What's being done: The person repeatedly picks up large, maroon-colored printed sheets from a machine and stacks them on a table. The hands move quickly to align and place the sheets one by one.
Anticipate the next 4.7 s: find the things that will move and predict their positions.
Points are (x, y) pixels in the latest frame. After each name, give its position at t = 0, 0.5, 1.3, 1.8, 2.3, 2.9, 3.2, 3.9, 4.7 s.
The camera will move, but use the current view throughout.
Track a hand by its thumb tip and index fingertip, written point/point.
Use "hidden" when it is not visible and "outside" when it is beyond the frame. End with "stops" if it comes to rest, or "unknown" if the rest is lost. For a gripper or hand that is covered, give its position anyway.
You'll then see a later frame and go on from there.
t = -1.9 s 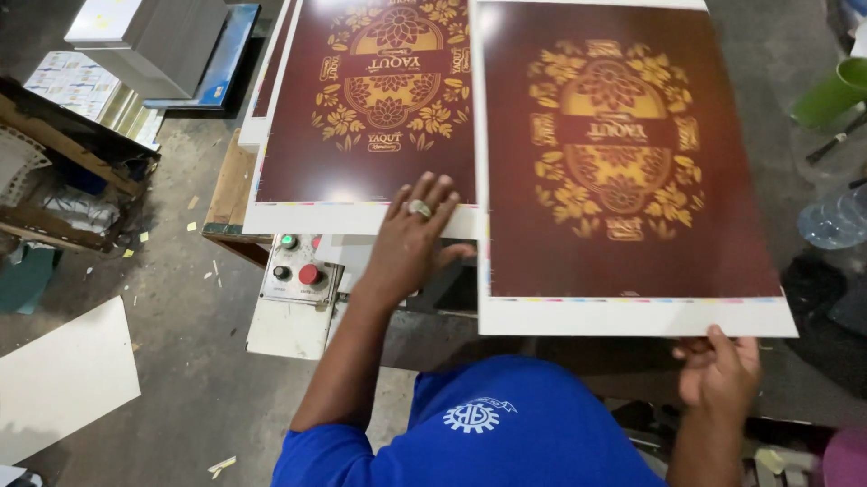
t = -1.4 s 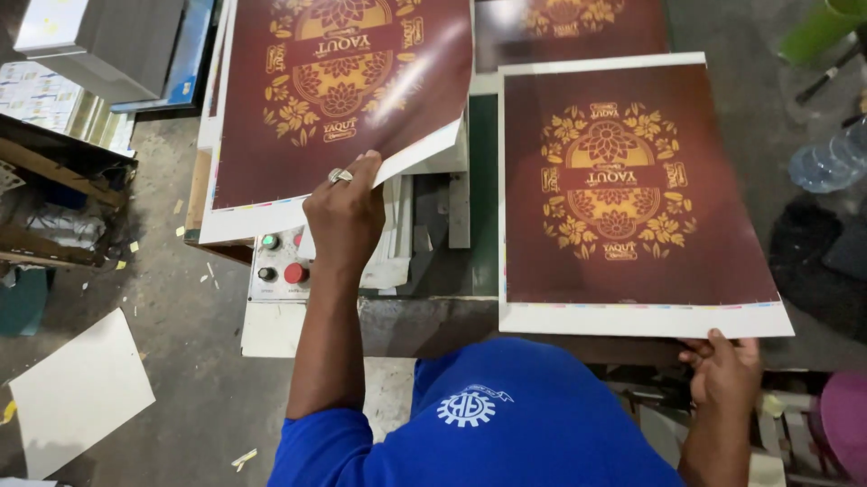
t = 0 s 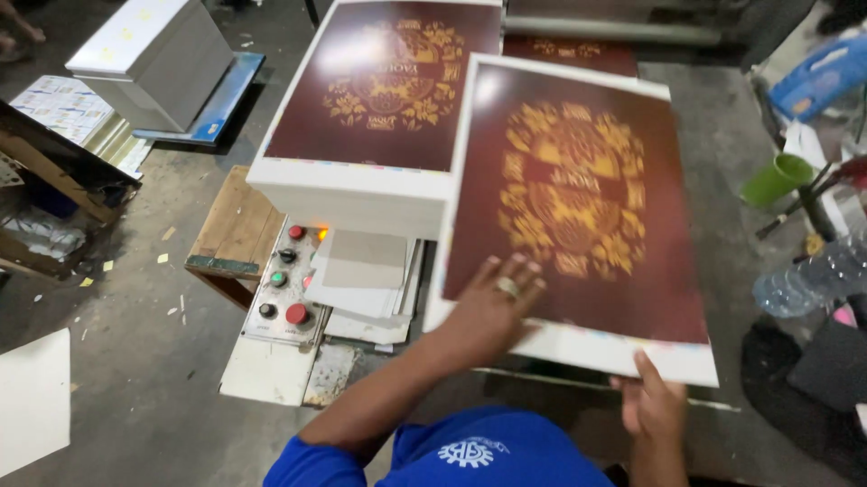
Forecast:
maroon printed sheet: (572, 200) (596, 288) (596, 238) (619, 109) (619, 109) (619, 109) (619, 109) (619, 109) hidden
maroon printed sheet: (390, 84) (390, 84) (402, 98) (462, 130) (582, 196) (607, 271) (603, 256) (609, 95) (609, 95)
maroon printed sheet: hidden hidden hidden (312, 108) (312, 108) (408, 94) (406, 103) (457, 139) (602, 257)
maroon printed sheet: hidden hidden hidden hidden hidden hidden hidden (304, 118) (389, 86)
left hand: (539, 329)/(545, 275) (441, 232)/(421, 181) (408, 165)/(408, 165) (511, 262)/(509, 239) (463, 208)/(455, 171) (421, 154)/(406, 147) (420, 203)/(405, 195) (491, 262)/(496, 240) (420, 213)/(406, 169)
right hand: (638, 353)/(644, 343) (676, 411)/(694, 391) (659, 356)/(665, 350) (594, 336)/(596, 318) (663, 364)/(673, 352) (676, 422)/(685, 412) (659, 400)/(667, 390) (577, 344)/(577, 324) (682, 402)/(689, 392)

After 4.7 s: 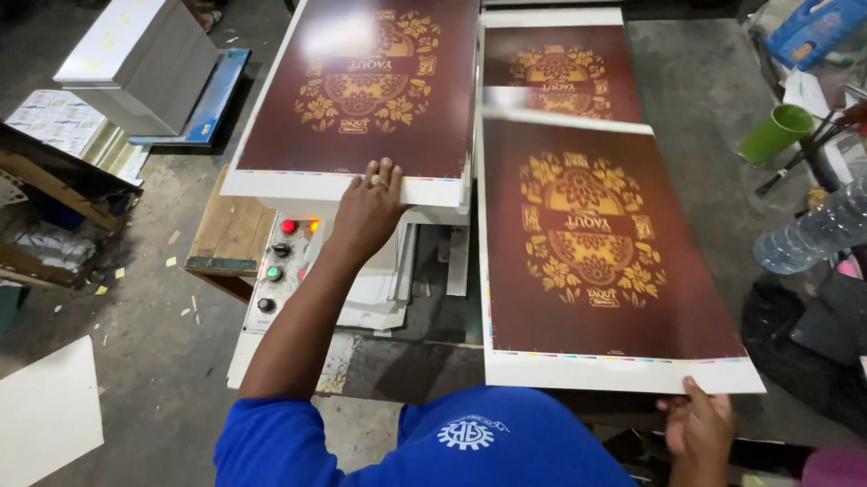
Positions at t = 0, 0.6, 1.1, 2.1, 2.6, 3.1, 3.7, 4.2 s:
maroon printed sheet: (591, 237) (574, 239) (571, 116) (571, 116) (571, 116) (571, 116) hidden hidden
maroon printed sheet: (363, 81) (377, 107) (372, 98) (602, 274) (586, 246) (580, 201) stops
maroon printed sheet: hidden hidden hidden (379, 115) (386, 124) (400, 123) (547, 205) (620, 251)
maroon printed sheet: hidden hidden hidden hidden hidden (260, 170) (260, 170) (384, 129)
left hand: (408, 206)/(390, 164) (403, 220)/(406, 194) (389, 200)/(392, 178) (424, 232)/(421, 201) (419, 243)/(416, 210) (443, 250)/(448, 227) (468, 261)/(459, 237) (422, 221)/(421, 202)
right hand: (686, 378)/(694, 367) (656, 367)/(665, 357) (619, 324)/(619, 312) (673, 371)/(678, 353) (666, 388)/(672, 376) (619, 351)/(622, 333) (672, 367)/(677, 349) (708, 420)/(714, 406)

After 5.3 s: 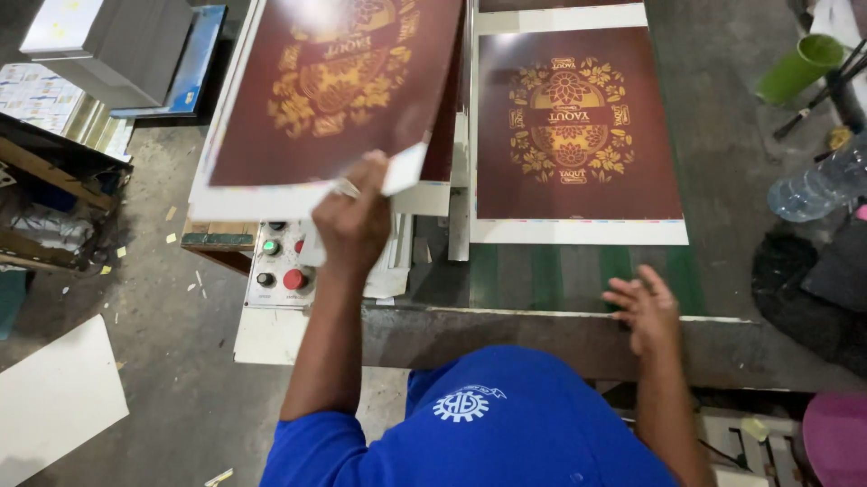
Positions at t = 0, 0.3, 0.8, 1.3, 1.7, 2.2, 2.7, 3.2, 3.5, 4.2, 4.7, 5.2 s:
maroon printed sheet: (341, 70) (427, 112) (575, 159) (584, 202) (581, 163) (573, 55) (573, 55) (573, 55) (573, 55) (573, 55) hidden hidden
maroon printed sheet: hidden (244, 97) (334, 72) (345, 80) (341, 81) (406, 96) (537, 157) (604, 206) (590, 194) (539, 27) stops
maroon printed sheet: hidden hidden hidden hidden hidden (232, 114) (232, 114) (339, 84) (341, 80) (398, 102) (557, 143) (562, 145)
maroon printed sheet: hidden hidden hidden hidden hidden hidden hidden hidden hidden (230, 126) (230, 126) (326, 90)
left hand: (384, 177)/(389, 158) (542, 274)/(542, 239) (432, 233)/(413, 181) (402, 188)/(399, 170) (385, 180)/(388, 161) (499, 244)/(502, 222) (442, 240)/(431, 209) (385, 181)/(388, 168) (399, 219)/(401, 185) (520, 252)/(524, 224) (437, 255)/(418, 214) (395, 203)/(389, 188)
right hand: (634, 282)/(644, 267) (554, 276)/(546, 250) (694, 321)/(702, 306) (691, 336)/(698, 327) (685, 274)/(695, 263) (577, 275)/(575, 249) (680, 300)/(688, 281) (720, 342)/(727, 328) (690, 325)/(696, 315) (579, 281)/(575, 257) (691, 299)/(698, 278) unknown

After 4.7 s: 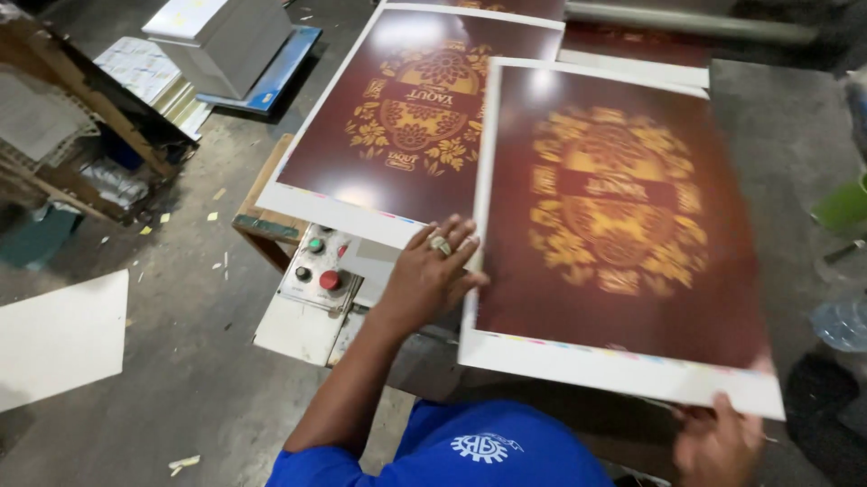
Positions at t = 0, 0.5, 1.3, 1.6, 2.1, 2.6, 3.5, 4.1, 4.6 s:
maroon printed sheet: (616, 210) (621, 213) (628, 218) (642, 197) (642, 197) (642, 197) hidden hidden hidden
maroon printed sheet: (413, 108) (431, 114) (420, 99) (468, 130) (617, 191) (655, 269) (672, 107) stops
maroon printed sheet: hidden hidden hidden (307, 151) (307, 151) (430, 112) (447, 105) (613, 172) (658, 261)
maroon printed sheet: hidden hidden hidden hidden hidden hidden hidden (393, 108) (424, 114)
left hand: (485, 283)/(477, 241) (455, 227)/(454, 212) (418, 201)/(425, 183) (524, 278)/(530, 259) (494, 282)/(491, 246) (440, 210)/(445, 198) (439, 221)/(452, 200) (503, 287)/(509, 251) (426, 213)/(430, 200)

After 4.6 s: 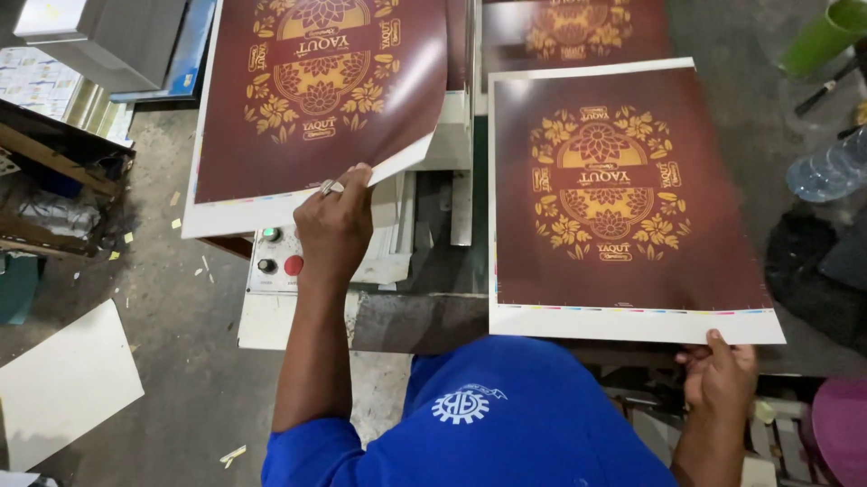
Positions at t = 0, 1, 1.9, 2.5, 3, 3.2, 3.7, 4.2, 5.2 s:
maroon printed sheet: (606, 189) outside outside outside outside outside hidden hidden hidden
maroon printed sheet: (322, 74) (357, 92) (601, 183) (591, 191) (574, 145) (597, 132) (597, 132) (597, 132) hidden
maroon printed sheet: hidden hidden outside (341, 46) (349, 58) (386, 100) (503, 161) (573, 245) (578, 18)
maroon printed sheet: hidden hidden hidden hidden hidden (213, 52) (213, 52) (301, 16) (338, 90)
left hand: (363, 185)/(363, 169) (433, 226)/(431, 208) (391, 142)/(384, 94) (373, 151)/(372, 142) (390, 193)/(391, 176) (466, 242)/(466, 222) (460, 198)/(452, 180) (382, 143)/(366, 124) (408, 201)/(409, 182)
right hand: (710, 331)/(716, 322) (638, 274)/(647, 259) (709, 319)/(717, 304) (693, 320)/(703, 306) (670, 256)/(667, 248) (642, 268)/(642, 253) (656, 278)/(658, 271) (701, 333)/(708, 321) (668, 270)/(679, 258)

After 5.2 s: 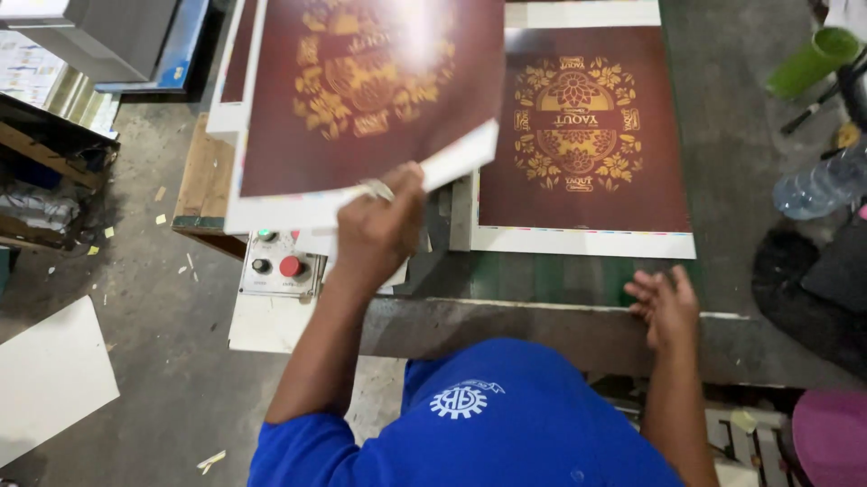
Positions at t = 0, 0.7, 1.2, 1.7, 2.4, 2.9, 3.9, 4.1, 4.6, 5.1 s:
maroon printed sheet: (368, 65) (537, 137) (602, 197) (589, 178) (622, 97) (622, 97) (622, 97) hidden hidden hidden
maroon printed sheet: hidden (306, 34) (343, 2) (379, 64) (441, 98) (547, 137) (580, 167) (582, 135) (633, 80) hidden
maroon printed sheet: hidden hidden hidden hidden (289, 42) (289, 42) (399, 50) (414, 53) (463, 96) (582, 147)
left hand: (415, 189)/(417, 170) (429, 160)/(428, 136) (381, 111)/(376, 89) (410, 147)/(410, 138) (526, 262)/(526, 241) (427, 118)/(424, 104) (421, 141)/(419, 141) (436, 164)/(435, 156) (549, 281)/(547, 251) (423, 134)/(411, 87)
right hand: (659, 268)/(669, 258) (655, 282)/(657, 271) (692, 325)/(699, 315) (667, 299)/(673, 290) (581, 271)/(575, 248) (668, 291)/(671, 278) (661, 293)/(669, 282) (658, 255)/(665, 248) (577, 264)/(560, 255) (678, 308)/(681, 299)

